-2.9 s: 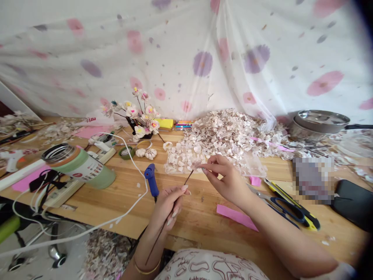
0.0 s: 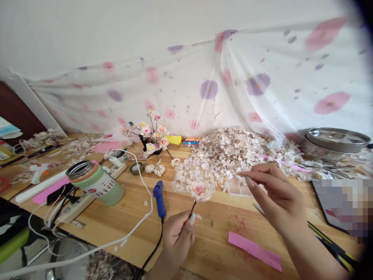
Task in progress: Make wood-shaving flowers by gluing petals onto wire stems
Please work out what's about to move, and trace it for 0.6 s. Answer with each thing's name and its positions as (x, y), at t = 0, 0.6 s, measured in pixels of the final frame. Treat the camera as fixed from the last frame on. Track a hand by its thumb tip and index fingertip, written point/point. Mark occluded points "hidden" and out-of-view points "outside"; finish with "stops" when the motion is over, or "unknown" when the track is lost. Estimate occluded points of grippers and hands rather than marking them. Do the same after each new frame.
right hand: (247, 181)/(241, 175) (261, 175)/(255, 168)

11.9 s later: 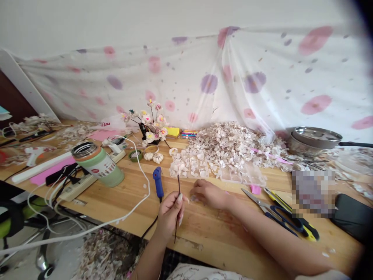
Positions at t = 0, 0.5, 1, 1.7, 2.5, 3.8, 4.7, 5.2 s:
wood-shaving flower on wire stem: (179, 194) (203, 136) (230, 154) (233, 157) (238, 161) (236, 161) (228, 153) (233, 158)
small pale wood-shaving petal: (194, 198) (204, 190) (251, 157) (248, 159) (249, 163) (251, 164) (252, 159) (274, 164)
left hand: (182, 194)/(186, 200) (207, 141)/(204, 155) (238, 169)/(229, 164) (232, 166)/(230, 165) (235, 167)/(232, 170) (235, 168)/(231, 171) (234, 161)/(228, 164) (243, 167)/(235, 169)
right hand: (197, 198)/(191, 197) (204, 191)/(202, 192) (249, 163)/(248, 155) (243, 160)/(241, 168) (239, 167)/(239, 178) (242, 169)/(242, 175) (253, 166)/(247, 158) (262, 171)/(259, 172)

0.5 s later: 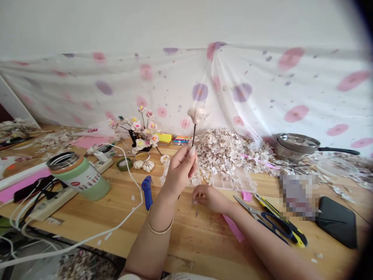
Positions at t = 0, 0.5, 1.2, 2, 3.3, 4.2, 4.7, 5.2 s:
wood-shaving flower on wire stem: (192, 146) (220, 163) (223, 166) (228, 171) (226, 171) (218, 162) (223, 168) (205, 201)
small pale wood-shaving petal: (195, 201) (239, 168) (236, 170) (238, 174) (239, 175) (240, 170) (259, 178) (240, 193)
left hand: (196, 152)/(194, 166) (228, 179)/(219, 174) (222, 176)/(220, 175) (225, 177)/(223, 181) (226, 178)/(221, 181) (224, 171)/(219, 174) (233, 177)/(225, 179) (204, 196)/(205, 218)
right hand: (196, 201)/(194, 203) (238, 172)/(237, 164) (233, 170)/(231, 177) (229, 176)/(229, 188) (232, 178)/(232, 185) (242, 176)/(236, 167) (251, 181)/(248, 183) (203, 204)/(201, 209)

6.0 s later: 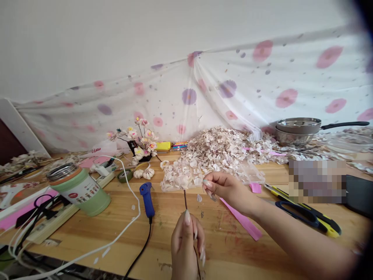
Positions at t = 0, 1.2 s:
wood-shaving flower on wire stem: (186, 212) (200, 201)
left hand: (187, 215)/(196, 236) (203, 202)/(204, 207)
right hand: (203, 182)/(206, 191) (269, 140)/(278, 148)

